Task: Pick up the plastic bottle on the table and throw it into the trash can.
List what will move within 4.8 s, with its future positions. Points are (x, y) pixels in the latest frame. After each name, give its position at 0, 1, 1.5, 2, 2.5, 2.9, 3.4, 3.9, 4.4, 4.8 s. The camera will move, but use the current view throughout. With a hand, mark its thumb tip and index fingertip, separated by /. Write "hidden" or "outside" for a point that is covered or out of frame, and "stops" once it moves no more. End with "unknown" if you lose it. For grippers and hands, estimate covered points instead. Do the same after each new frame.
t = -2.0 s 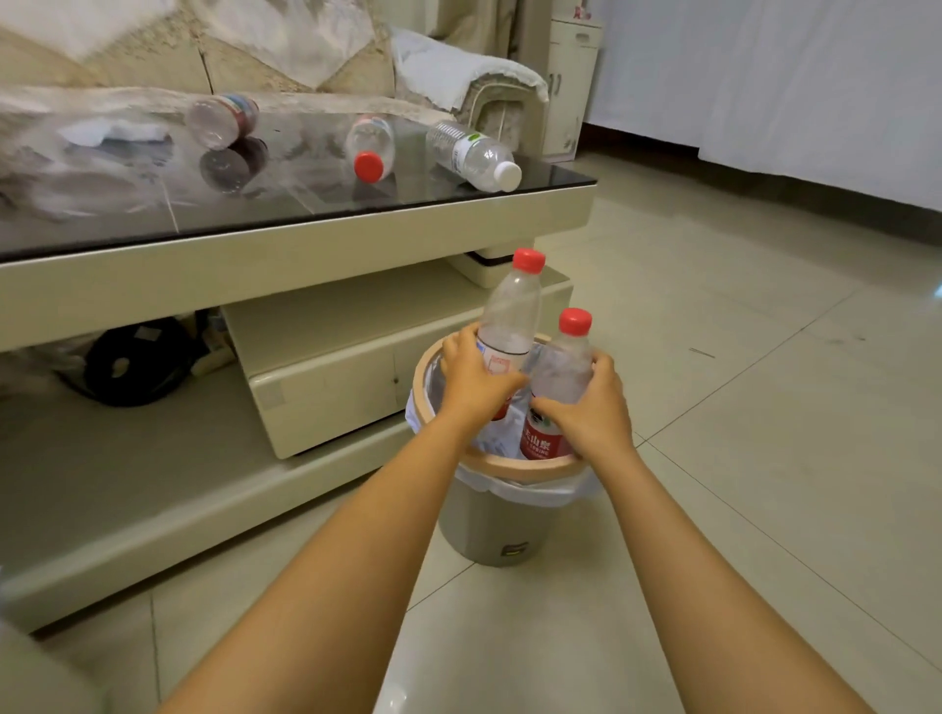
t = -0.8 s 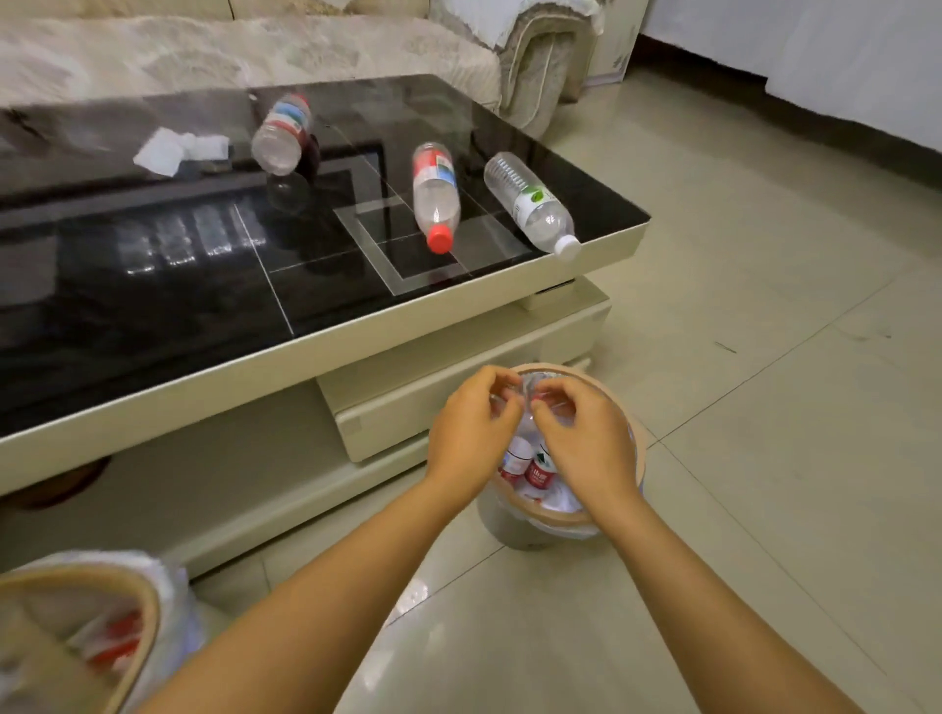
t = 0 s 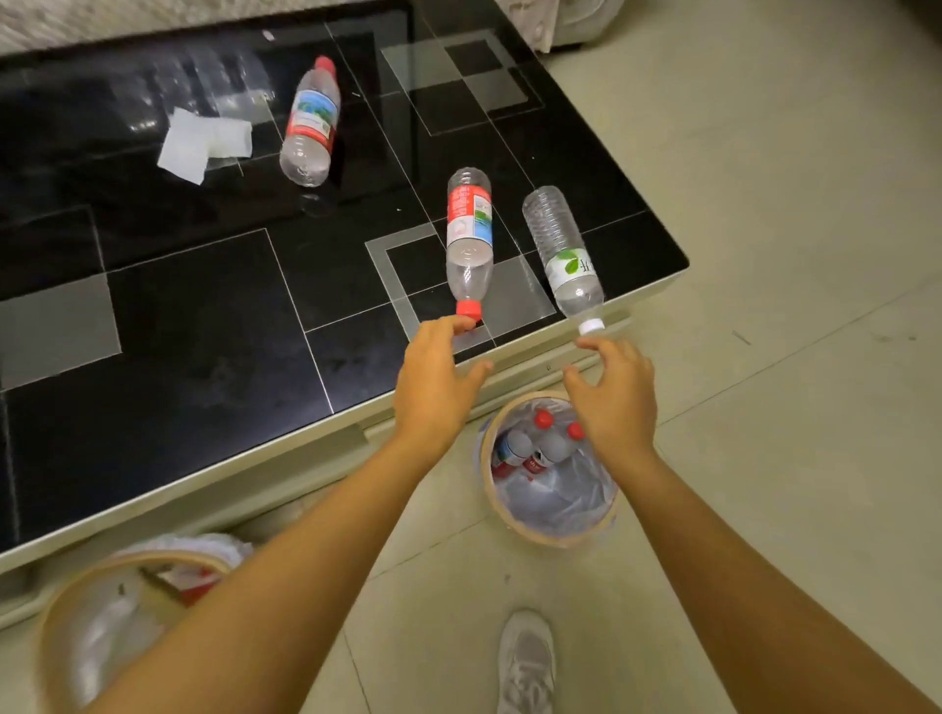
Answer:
clear bottle with red cap and red-blue label: (469, 238) (493, 229) (520, 388) (533, 466) (538, 454) (527, 463) (513, 473) stops
clear bottle with white cap and green leaf label: (562, 256) (559, 279) (583, 381) (588, 487) (583, 474) (562, 468) (535, 459) stops
clear bottle with red cap and blue landscape label: (311, 124) (311, 124) (311, 124) (311, 124) (311, 124) (311, 124) (311, 124) (311, 124) (331, 130) (414, 172)
left hand: (492, 361)/(473, 322) (528, 287)/(468, 273) (516, 478)/(492, 430) (531, 479)/(519, 460) (532, 445)/(528, 420) (563, 426)/(559, 416) (520, 320)/(517, 307) (318, 153)/(288, 126) (348, 152)/(317, 160) (399, 237)/(386, 197)
right hand: (569, 364)/(576, 339) (561, 351)/(579, 342) (562, 465)/(588, 462) (595, 501)/(614, 496) (600, 474)/(610, 474) (595, 454)/(598, 441) (551, 333)/(547, 314) (364, 184)/(369, 168) (374, 178)/(377, 162) (422, 134)/(473, 116)

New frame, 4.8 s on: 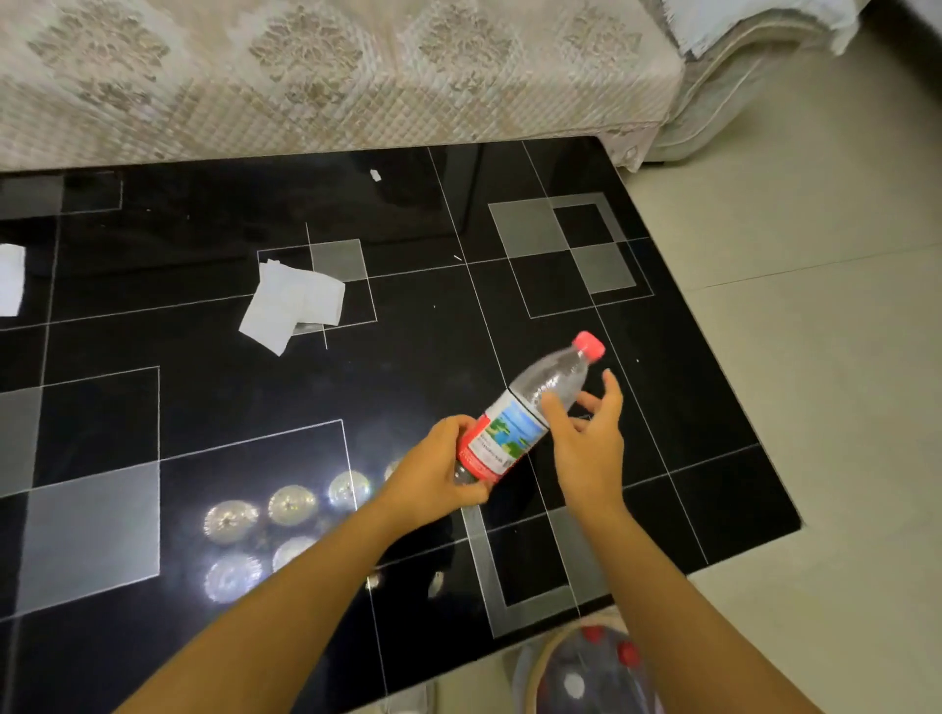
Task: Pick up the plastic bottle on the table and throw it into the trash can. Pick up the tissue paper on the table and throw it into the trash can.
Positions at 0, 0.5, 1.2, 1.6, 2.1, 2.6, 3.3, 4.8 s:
clear bottle with red cap and blue landscape label: (524, 414) (621, 623) outside outside stops
folded white tissue: (290, 303) (290, 303) (290, 303) (290, 303) (290, 303) (290, 303) (171, 318) outside
crumpled white tissue: (10, 280) (10, 280) (10, 280) (10, 280) (10, 280) (10, 280) (10, 280) outside
left hand: (495, 490)/(485, 433) (611, 695)/(589, 614) outside/(595, 671) (584, 678)/(591, 642) (272, 581)/(274, 541) (101, 423)/(99, 401) (25, 297)/outside outside
right hand: (547, 393)/(603, 366) (702, 676)/(735, 661) outside outside/(660, 695) (390, 571)/(389, 553) (254, 364)/(273, 320) (190, 331)/(179, 321) outside

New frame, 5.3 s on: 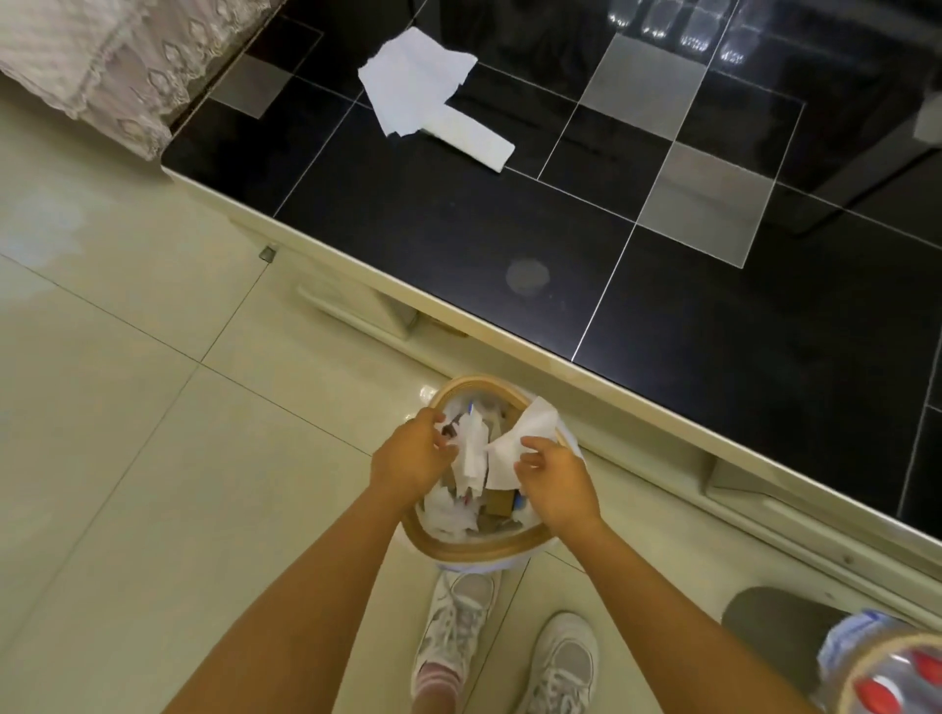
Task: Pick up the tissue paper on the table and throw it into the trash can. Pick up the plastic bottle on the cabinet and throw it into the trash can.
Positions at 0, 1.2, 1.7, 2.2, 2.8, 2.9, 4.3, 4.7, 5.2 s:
folded white tissue: (523, 442) (494, 405) (494, 405) hidden hidden hidden hidden hidden hidden
large white tissue with a strip: (424, 91) (424, 91) (425, 147) (464, 385) (510, 466) stops
left hand: (453, 440)/(443, 416) (396, 127)/(414, 117) (347, 125)/(368, 126) (413, 311)/(429, 318) (457, 475)/(472, 458) (457, 481)/(473, 464) (511, 514)/(520, 493) unknown
right hand: (521, 459)/(520, 438) (423, 145)/(442, 38) (436, 172)/(434, 171) (456, 429)/(454, 414) (485, 534)/(491, 480) (473, 536)/(484, 481) (549, 546)/(553, 487) unknown

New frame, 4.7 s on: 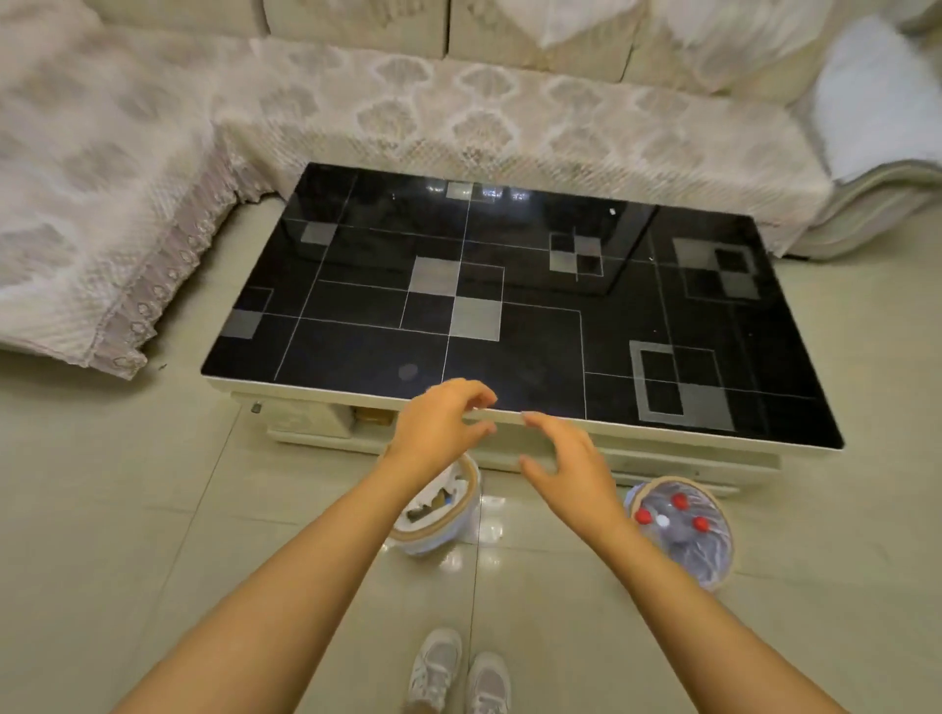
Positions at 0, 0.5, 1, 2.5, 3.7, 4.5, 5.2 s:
left hand: (497, 427)/(496, 401) (623, 374)/(632, 313) outside outside outside outside outside
right hand: (519, 459)/(521, 414) (793, 488)/(825, 391) unknown

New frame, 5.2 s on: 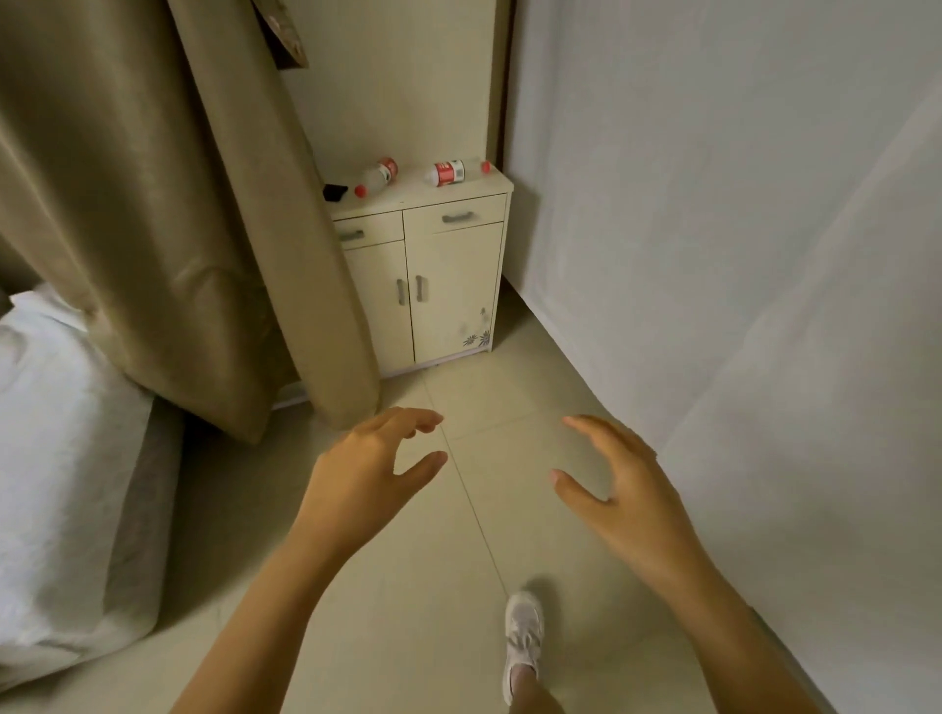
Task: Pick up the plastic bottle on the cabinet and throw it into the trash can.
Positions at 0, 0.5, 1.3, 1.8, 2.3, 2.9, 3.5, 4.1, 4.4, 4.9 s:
clear bottle with red cap and red-white barcode label: (377, 177) (377, 177) (377, 177) (377, 177) (377, 177) (388, 168) (394, 177) (384, 157) (381, 183) (415, 271)
clear bottle with red cap and red-white label: (456, 172) (456, 172) (456, 172) (456, 172) (458, 170) (448, 173) (445, 179) (412, 144) (400, 148) (398, 211)
left hand: (448, 457)/(446, 418) (458, 271)/(452, 255) (434, 147)/(429, 148) (435, 142)/(426, 142) (410, 170)/(385, 145) (398, 157)/(406, 166) (410, 178)/(371, 163) (403, 157)/(366, 142) (396, 172)/(363, 164) (427, 248)/(407, 240)
right hand: (555, 472)/(560, 415) (532, 262)/(529, 239) (461, 145)/(463, 145) (449, 149)/(450, 146) (442, 166)/(442, 153) (437, 173)/(438, 166) (441, 181)/(435, 157) (423, 150)/(408, 122) (414, 156)/(388, 127) (423, 223)/(379, 192)

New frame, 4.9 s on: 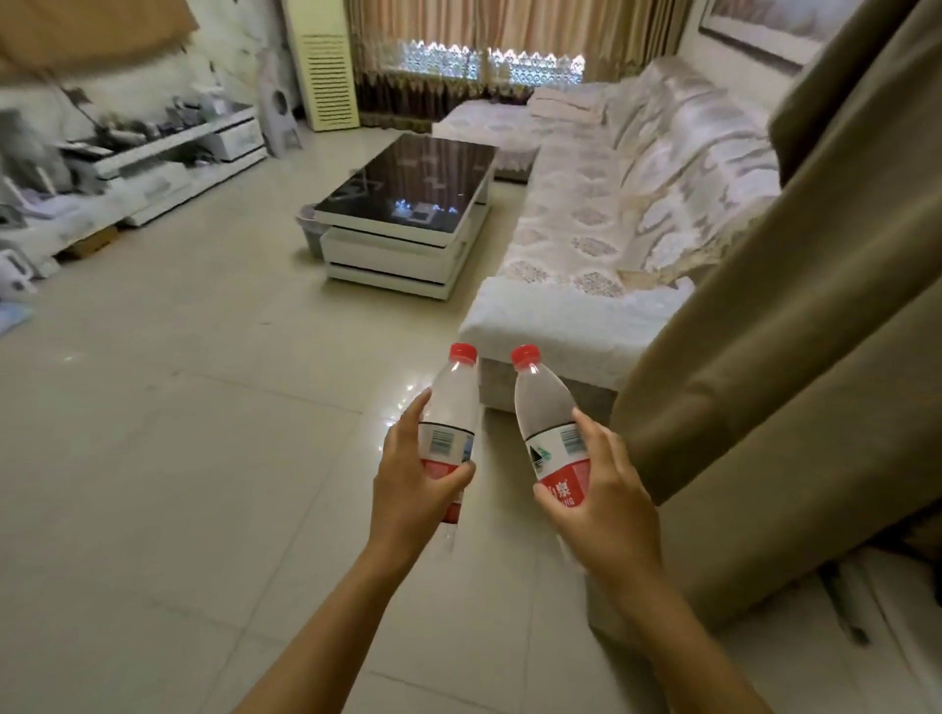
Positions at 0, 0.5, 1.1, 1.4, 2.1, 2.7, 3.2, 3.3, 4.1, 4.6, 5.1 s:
clear bottle with red cap and red-white barcode label: (447, 442) (166, 420) (45, 288) outside outside outside outside (12, 101) (117, 78) (196, 78) (271, 120)
clear bottle with red cap and red-white label: (556, 449) (254, 373) (105, 255) (58, 221) outside outside (23, 91) (42, 93) (143, 77) (208, 84) (278, 127)
left hand: (472, 465)/(431, 389) (192, 423)/(123, 373) (66, 281)/(11, 246) (13, 240)/outside outside outside outside (12, 100)/(5, 79) (118, 81)/(115, 62) (195, 80)/(200, 68) (267, 122)/(278, 117)
right hand: (531, 485)/(574, 411) (241, 413)/(256, 339) (103, 277)/(96, 229) (54, 241)/(53, 199) outside outside (16, 99)/(29, 81) (35, 100)/(49, 83) (137, 81)/(150, 70) (200, 87)/(213, 78) (270, 123)/(285, 125)

